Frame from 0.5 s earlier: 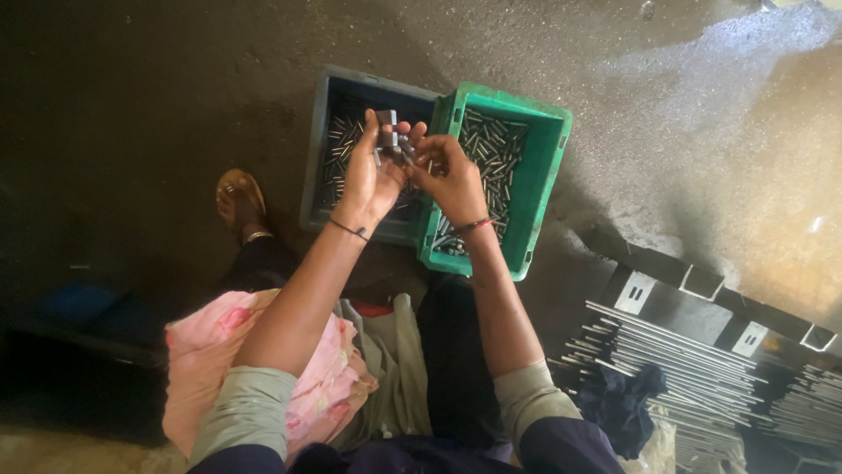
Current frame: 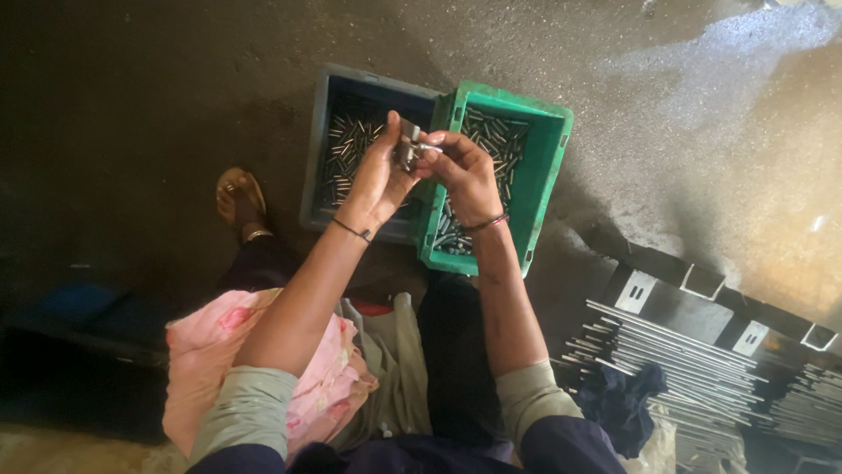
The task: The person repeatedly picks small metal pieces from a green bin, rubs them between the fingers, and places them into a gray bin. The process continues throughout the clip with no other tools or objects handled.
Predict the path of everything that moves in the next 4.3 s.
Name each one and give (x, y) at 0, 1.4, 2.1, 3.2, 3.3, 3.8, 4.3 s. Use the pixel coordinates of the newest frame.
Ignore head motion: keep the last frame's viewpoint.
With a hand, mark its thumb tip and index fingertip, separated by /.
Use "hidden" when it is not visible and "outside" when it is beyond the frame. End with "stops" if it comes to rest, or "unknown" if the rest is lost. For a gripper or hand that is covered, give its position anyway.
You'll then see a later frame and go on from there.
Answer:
handful of short steel pins: (429, 147) (435, 148) (444, 157) (433, 151) (433, 151) (431, 160) (426, 157)
left hand: (388, 120)/(413, 141) (392, 116)/(430, 129) (386, 111)/(429, 123) (390, 114)/(427, 135) (389, 112)/(432, 129) (397, 114)/(445, 129) (382, 110)/(431, 115)
right hand: (432, 153)/(431, 138) (431, 157)/(428, 138) (459, 142)/(439, 144) (440, 152)/(440, 137) (436, 153)/(439, 137) (435, 150)/(427, 144) (420, 159)/(423, 153)

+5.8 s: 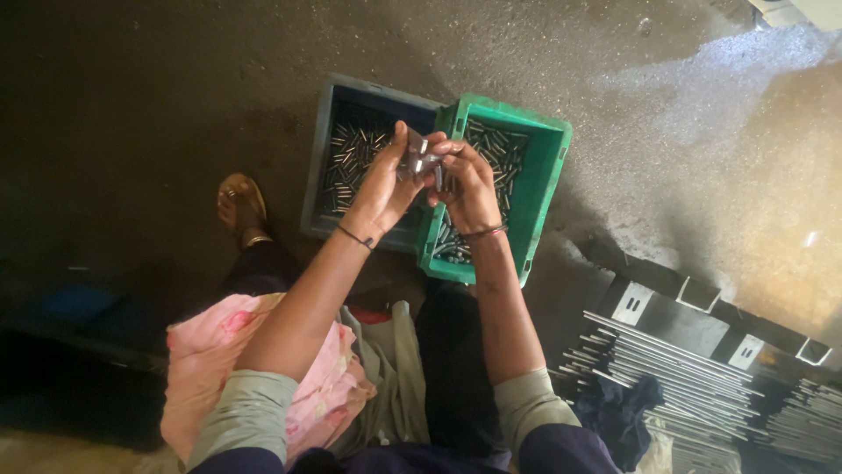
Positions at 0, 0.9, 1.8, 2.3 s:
small notched metal gauge block: (414, 154) (410, 149) (417, 150) (398, 142)
left hand: (396, 128)/(437, 142) (389, 128)/(415, 141) (399, 127)/(445, 144) (373, 119)/(411, 131)
right hand: (449, 159)/(440, 152) (460, 150)/(446, 165) (435, 163)/(431, 155) (440, 158)/(423, 161)

